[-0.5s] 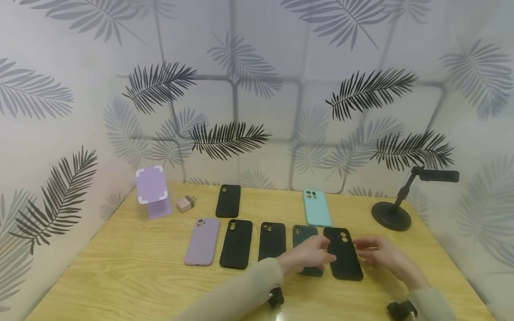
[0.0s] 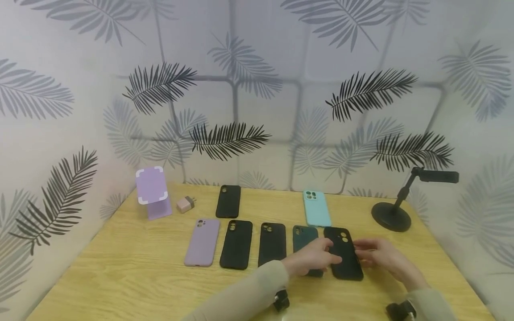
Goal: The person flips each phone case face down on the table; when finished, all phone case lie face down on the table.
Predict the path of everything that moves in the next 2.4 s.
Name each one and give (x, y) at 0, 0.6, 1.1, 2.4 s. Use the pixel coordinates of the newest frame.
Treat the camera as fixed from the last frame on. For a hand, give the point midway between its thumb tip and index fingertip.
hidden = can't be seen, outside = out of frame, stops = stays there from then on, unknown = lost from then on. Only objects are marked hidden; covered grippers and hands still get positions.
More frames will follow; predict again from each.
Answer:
right hand: (347, 241) (341, 239) (335, 237) (345, 240)

